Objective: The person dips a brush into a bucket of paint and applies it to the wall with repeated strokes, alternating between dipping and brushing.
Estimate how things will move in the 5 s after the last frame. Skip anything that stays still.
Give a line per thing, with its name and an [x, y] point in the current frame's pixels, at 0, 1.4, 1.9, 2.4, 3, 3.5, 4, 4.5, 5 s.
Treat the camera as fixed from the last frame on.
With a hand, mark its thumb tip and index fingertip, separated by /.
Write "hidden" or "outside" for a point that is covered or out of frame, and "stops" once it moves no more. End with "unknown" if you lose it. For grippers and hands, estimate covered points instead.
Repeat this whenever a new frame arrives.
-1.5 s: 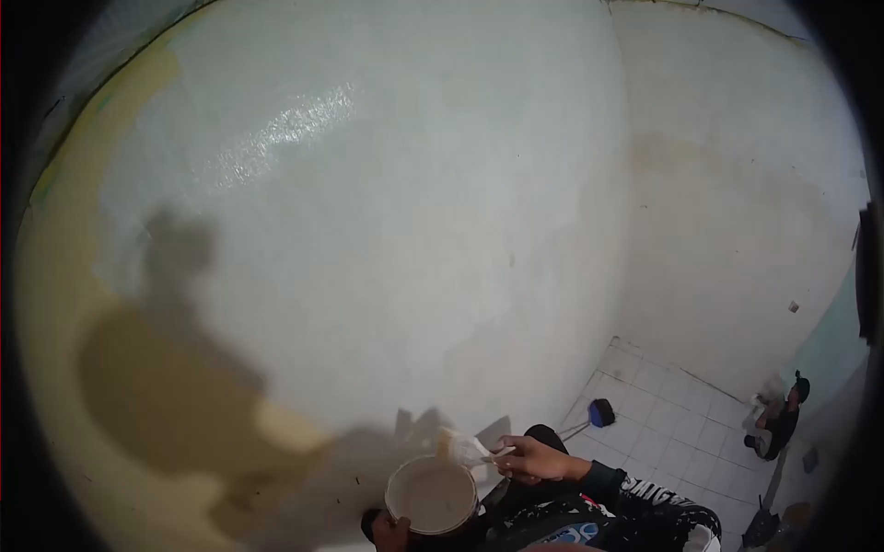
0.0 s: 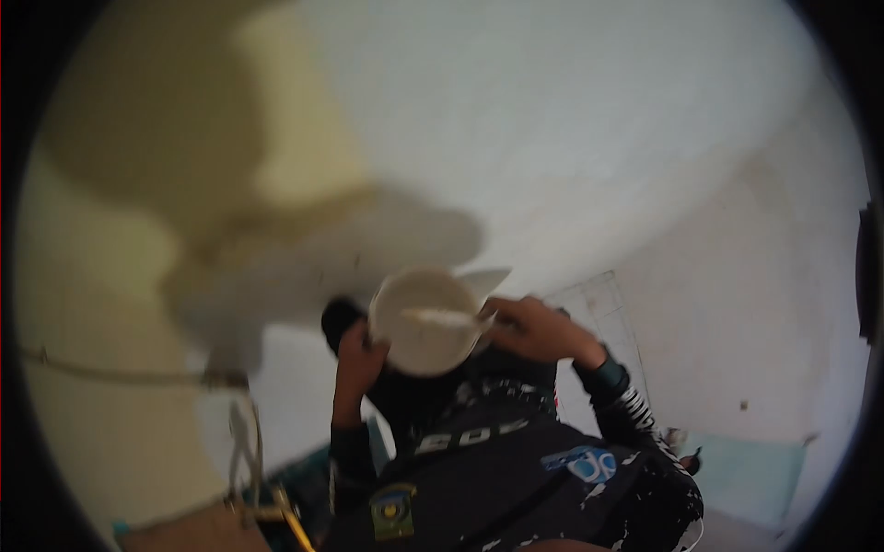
wide paint brush: [445, 319] [408, 307] [399, 323] [405, 318] [397, 310] [406, 319] [438, 305] [447, 290] [469, 269]
left hand: [385, 341]/[380, 326] [391, 349]/[381, 349] [387, 351]/[379, 350] [386, 349]/[380, 349] [386, 351]/[380, 350] [386, 349]/[381, 349] [386, 345]/[376, 348] stops
right hand: [490, 333]/[486, 320] [427, 335]/[416, 320] [413, 336]/[401, 328] [432, 331]/[409, 321] [416, 331]/[399, 315] [431, 334]/[421, 321] [483, 312]/[478, 316] [490, 328]/[493, 307] [503, 318]/[496, 297]

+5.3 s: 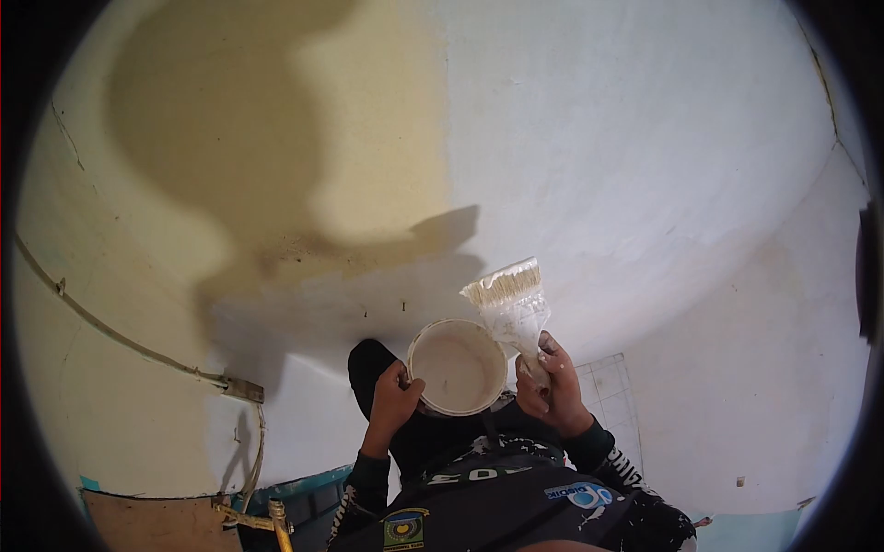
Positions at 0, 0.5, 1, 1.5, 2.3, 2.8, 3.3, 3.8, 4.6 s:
wide paint brush: [512, 306] [598, 77] hidden hidden hidden hidden hidden hidden hidden
right hand: [543, 356]/[530, 348] [633, 210]/[641, 146] unknown

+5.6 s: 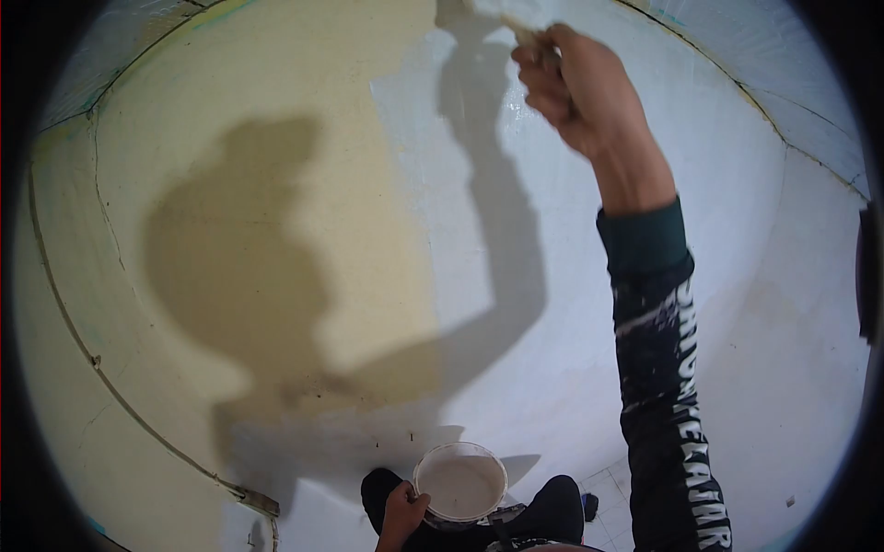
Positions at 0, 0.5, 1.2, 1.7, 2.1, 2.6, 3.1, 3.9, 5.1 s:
wide paint brush: [495, 14] [503, 82] [491, 79] [473, 20] [512, 59] [506, 124] [483, 5] [562, 38] [555, 306]
right hand: [540, 34]/[536, 54] [556, 111]/[552, 129] [533, 133]/[527, 117] [521, 48]/[519, 39] [569, 90]/[564, 69] [562, 163]/[555, 151] [528, 49]/[529, 34] [598, 74]/[596, 56] [595, 329]/[589, 317]

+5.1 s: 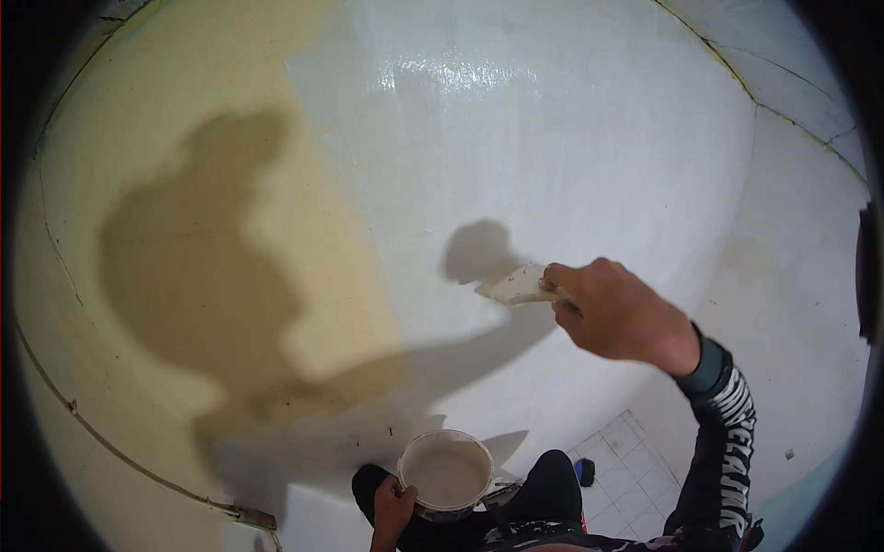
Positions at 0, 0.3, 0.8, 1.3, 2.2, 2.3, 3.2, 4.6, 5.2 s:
wide paint brush: [519, 286] [515, 175] [522, 246] [525, 292] [509, 200] [517, 137] [532, 371] [599, 63] [579, 90]
right hand: [567, 308]/[559, 295] [561, 165]/[560, 152] outside [542, 350]/[544, 314] [556, 229]/[557, 213] [567, 171]/[570, 156] [548, 392]/[549, 382] [640, 112]/[644, 101] [624, 124]/[623, 111]

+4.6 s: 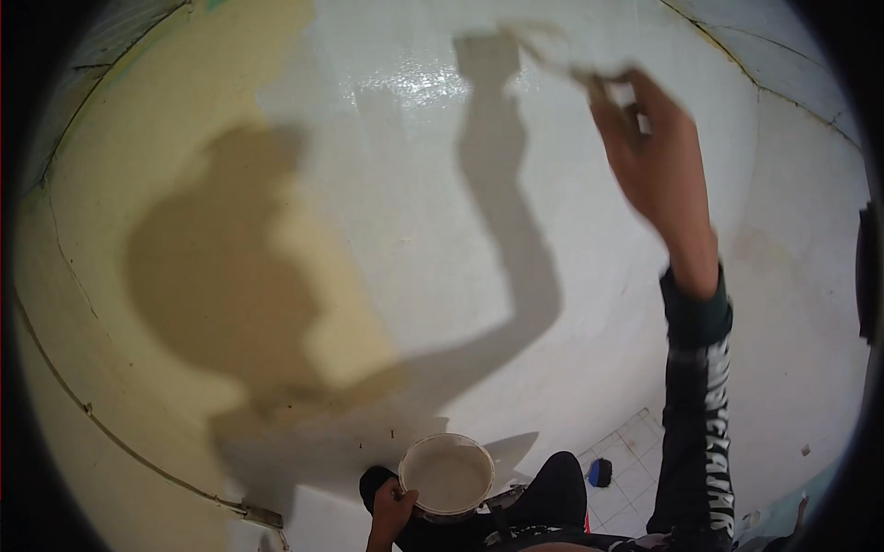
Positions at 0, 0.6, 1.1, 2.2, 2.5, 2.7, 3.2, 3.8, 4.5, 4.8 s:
wide paint brush: [550, 51] [539, 83] [523, 70] [429, 475] [436, 463] [451, 451] [539, 256] outside [505, 36] [508, 55]
right hand: [599, 96]/[605, 85] [590, 112]/[589, 99] [565, 114]/[567, 96] [452, 479]/[437, 472] [464, 460]/[454, 455] [486, 447]/[486, 450] [584, 314]/[579, 292] [531, 19]/[530, 4] outside [546, 108]/[545, 92]

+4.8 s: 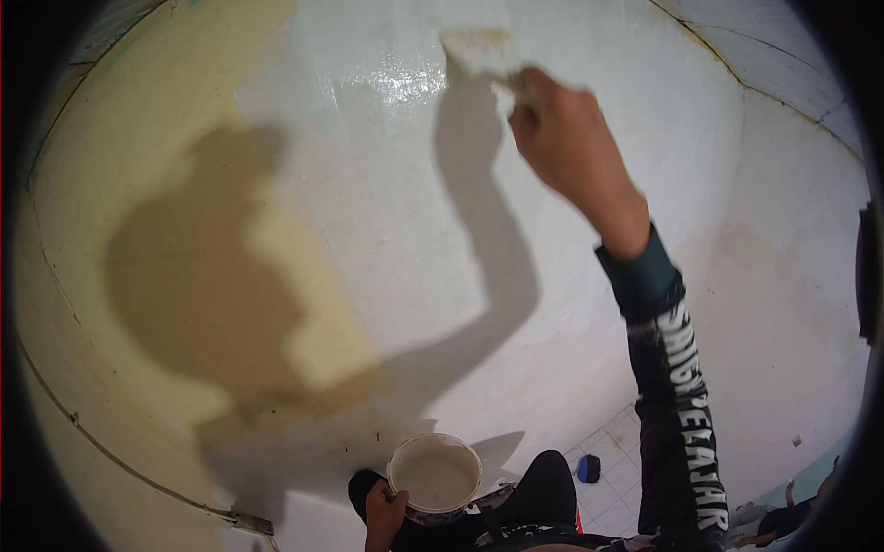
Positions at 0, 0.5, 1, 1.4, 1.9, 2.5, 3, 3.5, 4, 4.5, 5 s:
white paint bucket: [434, 476] [430, 477] [437, 488] [434, 488] [422, 487] [408, 501] [409, 501] [407, 504] [401, 507] [392, 507] [393, 509]
wide paint brush: [483, 57] [484, 39] [514, 100] outside [451, 101] [380, 55] [370, 36] [424, 303] [402, 482] [383, 505] [385, 507]
left hand: [402, 494]/[392, 499] [401, 494]/[392, 499] [393, 492]/[381, 493] [390, 494]/[382, 498] [386, 498]/[374, 503] [372, 513]/[363, 518] [374, 516]/[366, 520] [375, 517]/[366, 522] [373, 526]/[366, 530] stops
right hand: [522, 111]/[521, 94] [532, 57]/[531, 38] [578, 170]/[572, 138] [614, 56]/[601, 2] [526, 146]/[516, 119] [429, 97]/[428, 79] [404, 58]/[398, 35] [463, 349]/[455, 319] [439, 488]/[431, 477] [414, 506]/[399, 499] [408, 510]/[393, 506]

